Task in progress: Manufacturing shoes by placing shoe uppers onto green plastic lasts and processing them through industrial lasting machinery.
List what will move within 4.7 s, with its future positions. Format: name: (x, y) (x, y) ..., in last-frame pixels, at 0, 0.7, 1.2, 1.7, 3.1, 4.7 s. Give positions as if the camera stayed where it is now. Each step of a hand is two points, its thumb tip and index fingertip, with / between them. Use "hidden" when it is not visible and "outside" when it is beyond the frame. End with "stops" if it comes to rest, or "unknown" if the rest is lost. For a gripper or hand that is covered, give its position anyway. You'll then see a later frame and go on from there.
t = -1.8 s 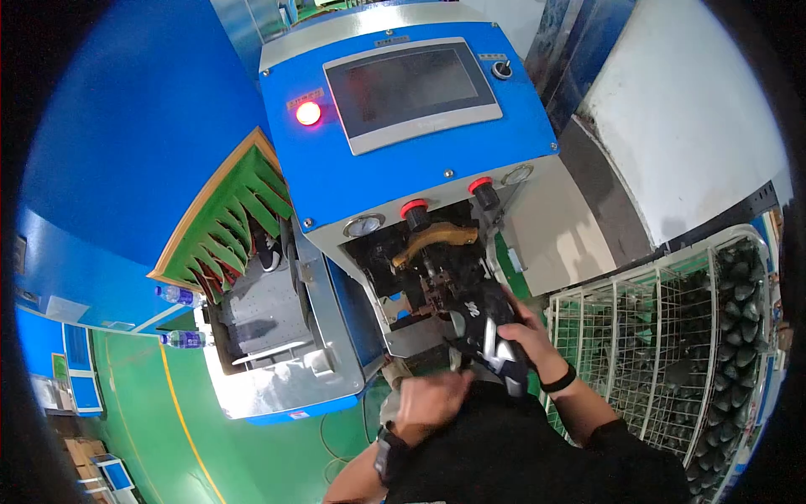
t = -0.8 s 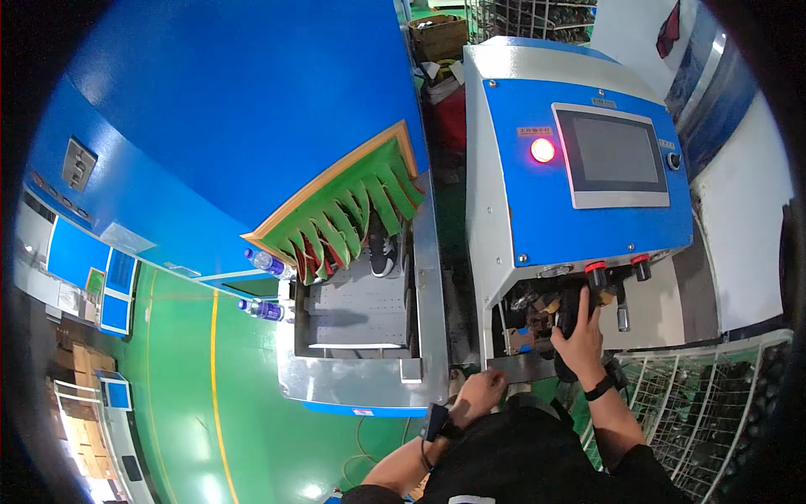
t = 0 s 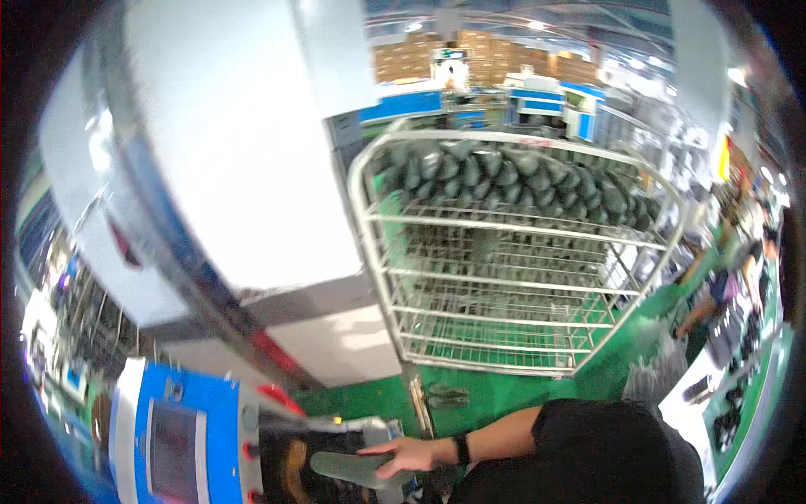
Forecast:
black sneaker with white trim: hidden hidden outside outside (403, 427) (442, 496)
green plastic shoe last: (356, 469) (579, 162) hidden hidden hidden hidden
left hand: outside/(405, 499) (438, 430)/(427, 439) outside outside (412, 500)/(421, 500) (415, 501)/(426, 493)
right hand: (381, 472)/(364, 451) (593, 169)/(583, 173) (462, 269)/(452, 263) outside (372, 459)/(337, 443) (359, 497)/(347, 471)

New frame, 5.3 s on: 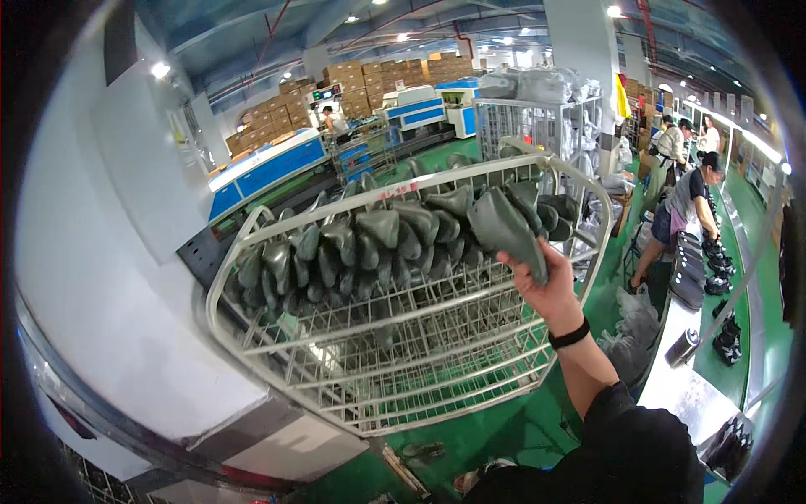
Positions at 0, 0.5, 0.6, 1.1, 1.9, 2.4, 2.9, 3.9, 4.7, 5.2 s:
black sneaker with white trim: outside outside outside outside (720, 391) hidden hidden hidden hidden hidden
left hand: outside outside outside outside (733, 397)/(738, 382) outside unknown
right hand: (537, 240)/(513, 231) (510, 209)/(499, 212) (510, 222)/(499, 217) outside outside unknown

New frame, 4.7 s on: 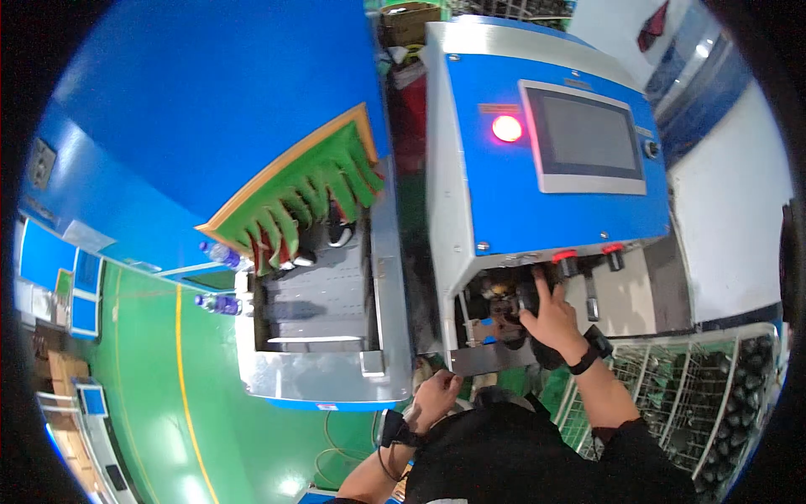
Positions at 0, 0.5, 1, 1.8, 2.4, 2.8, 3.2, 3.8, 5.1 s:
black sneaker with white trim: (539, 321) (541, 317) (486, 405) hidden hidden hidden hidden (356, 372) (305, 378)
black sneaker with white trim: (300, 258) (300, 258) (300, 258) (300, 258) (300, 258) (300, 258) (300, 258) (300, 258) (460, 360)
left hand: (460, 377)/(453, 379) (494, 366)/(492, 375) (480, 388)/(487, 395) (587, 442)/(583, 456) (613, 473)/(605, 479) (635, 476)/(626, 478) (645, 465)/(637, 462) (356, 400)/(357, 392) (470, 425)/(451, 379)
right hand: (526, 314)/(542, 271) (532, 328)/(558, 290) (516, 366)/(535, 340) unknown

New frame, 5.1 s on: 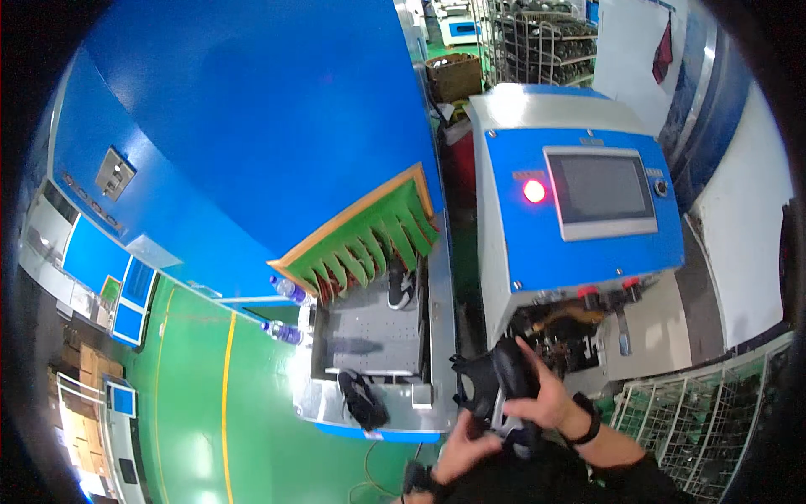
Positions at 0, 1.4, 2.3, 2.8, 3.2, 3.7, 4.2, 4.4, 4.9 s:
black sneaker with white trim: (361, 399) (361, 399) hidden hidden hidden hidden (341, 397) (349, 429) outside
black sneaker with white trim: (501, 388) (573, 347) (521, 434) (532, 443) (541, 450) (552, 458) (365, 389) (368, 421) outside
left hand: (505, 445)/(493, 405) (526, 391)/(529, 401) (516, 427)/(520, 427) (581, 417)/(568, 416) (595, 456)/(582, 448) (525, 460)/(517, 442) (379, 412)/(368, 414) (378, 442)/(369, 443) outside
right hand: (506, 411)/(518, 344) (570, 343)/(586, 309) (568, 396)/(583, 375) unknown

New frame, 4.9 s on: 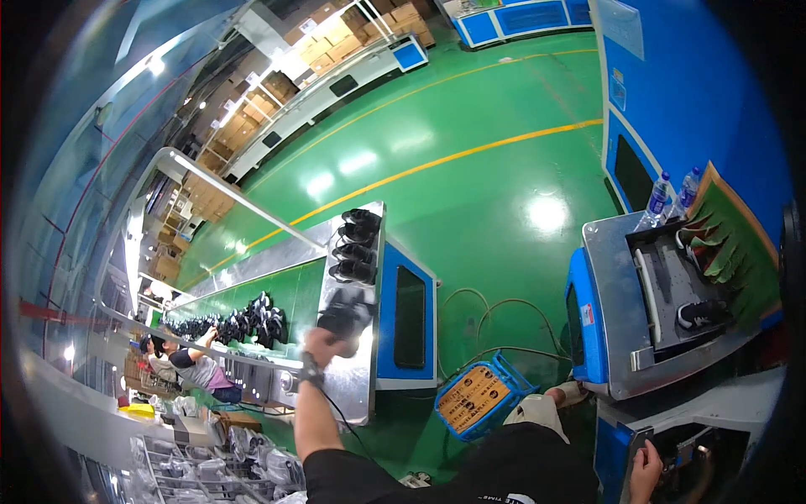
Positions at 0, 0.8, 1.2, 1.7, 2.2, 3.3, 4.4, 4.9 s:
black sneaker with white trim: (703, 314) (703, 314) (703, 314) (703, 314) (703, 314) (703, 314) (704, 337) (681, 445)
left hand: (343, 345)/(332, 340) (724, 339)/(727, 337) outside outside outside outside (691, 345)/(703, 315) (660, 464)/(694, 428)
right hand: (642, 453)/(649, 438) outside outside outside outside outside unknown

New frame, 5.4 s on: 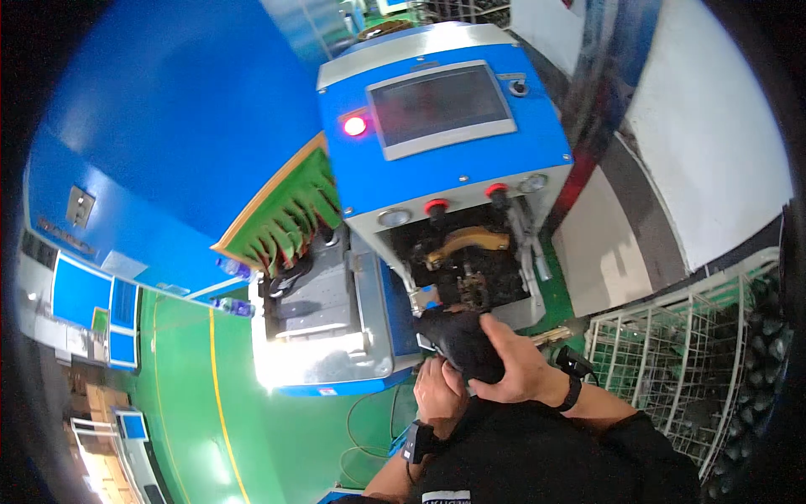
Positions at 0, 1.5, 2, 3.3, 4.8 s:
black sneaker with white trim: (461, 345) (476, 272) (469, 252) hidden (295, 345)
left hand: (454, 363)/(447, 361) (437, 334)/(437, 338) (513, 271)/(491, 254) (469, 346)/(472, 345) (312, 338)/(308, 340)
right hand: (476, 381)/(486, 313) (484, 286)/(494, 241) (480, 311)/(488, 297) (665, 345)/(686, 345) (361, 219)/(365, 190)

